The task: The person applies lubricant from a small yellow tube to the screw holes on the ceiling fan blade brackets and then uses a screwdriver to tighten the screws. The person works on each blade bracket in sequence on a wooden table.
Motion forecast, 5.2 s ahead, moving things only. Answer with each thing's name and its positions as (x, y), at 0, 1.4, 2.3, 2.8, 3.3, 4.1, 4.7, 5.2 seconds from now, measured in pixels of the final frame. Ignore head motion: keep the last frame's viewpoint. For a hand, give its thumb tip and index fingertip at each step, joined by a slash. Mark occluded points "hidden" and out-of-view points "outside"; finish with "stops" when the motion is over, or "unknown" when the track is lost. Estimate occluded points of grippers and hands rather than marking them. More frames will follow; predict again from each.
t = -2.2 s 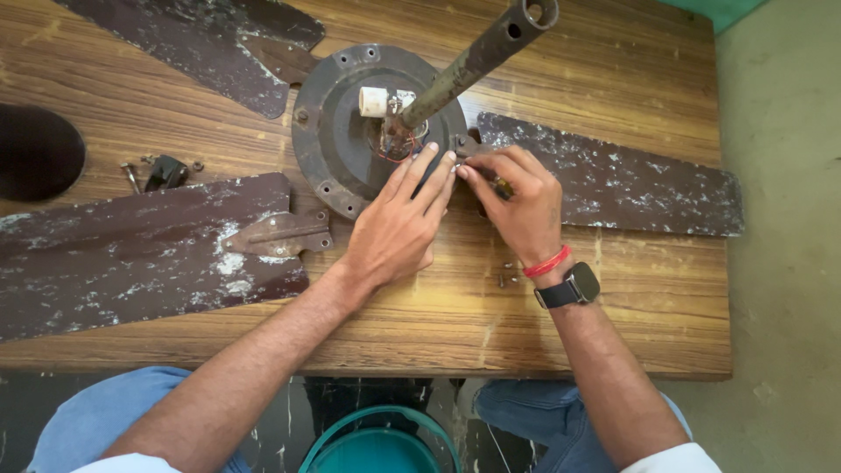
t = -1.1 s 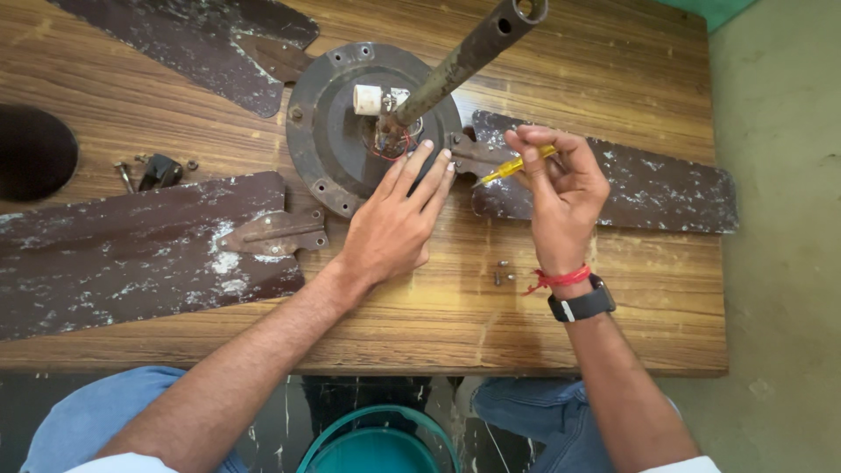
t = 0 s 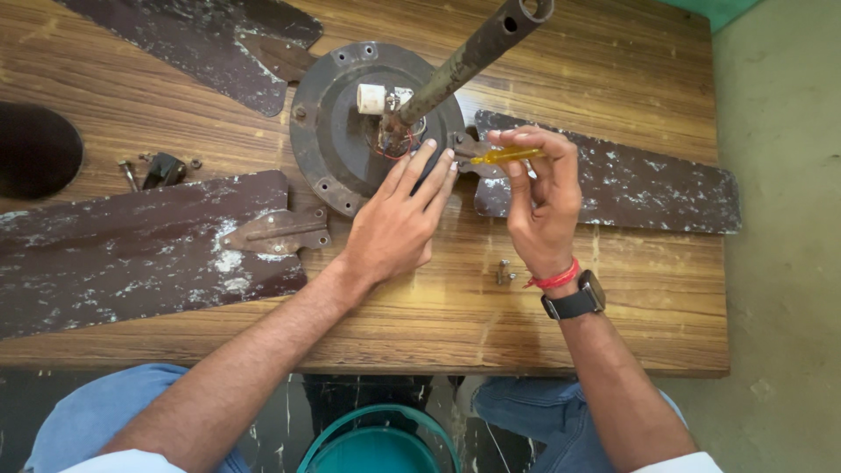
right hand: (505, 164)/(516, 140) (499, 164)/(529, 140) (507, 160)/(532, 139) (507, 161)/(532, 138) (509, 161)/(532, 141) (511, 160)/(538, 140) (510, 160)/(534, 144) (512, 160)/(532, 145)

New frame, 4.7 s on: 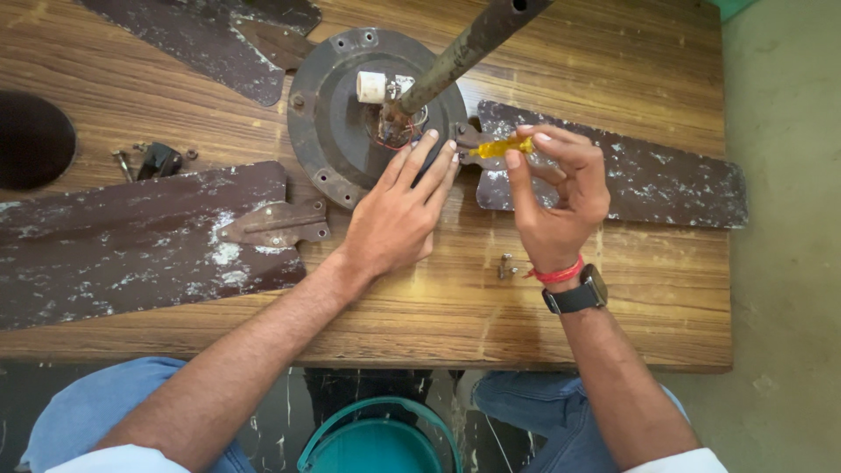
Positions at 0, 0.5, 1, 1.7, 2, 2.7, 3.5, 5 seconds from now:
left hand: (423, 217)/(449, 156) (423, 218)/(448, 155) (421, 219)/(448, 156) (422, 217)/(449, 156) (422, 216)/(449, 155) (421, 216)/(449, 153) (422, 215)/(448, 154) (463, 279)/(461, 241)

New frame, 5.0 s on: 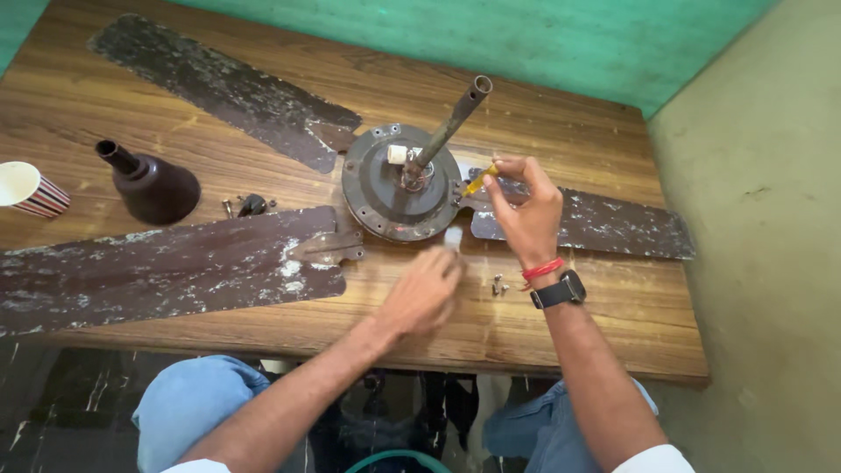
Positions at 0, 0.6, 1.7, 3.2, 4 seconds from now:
left hand: (463, 291)/(460, 262) (419, 249)/(410, 138) stops

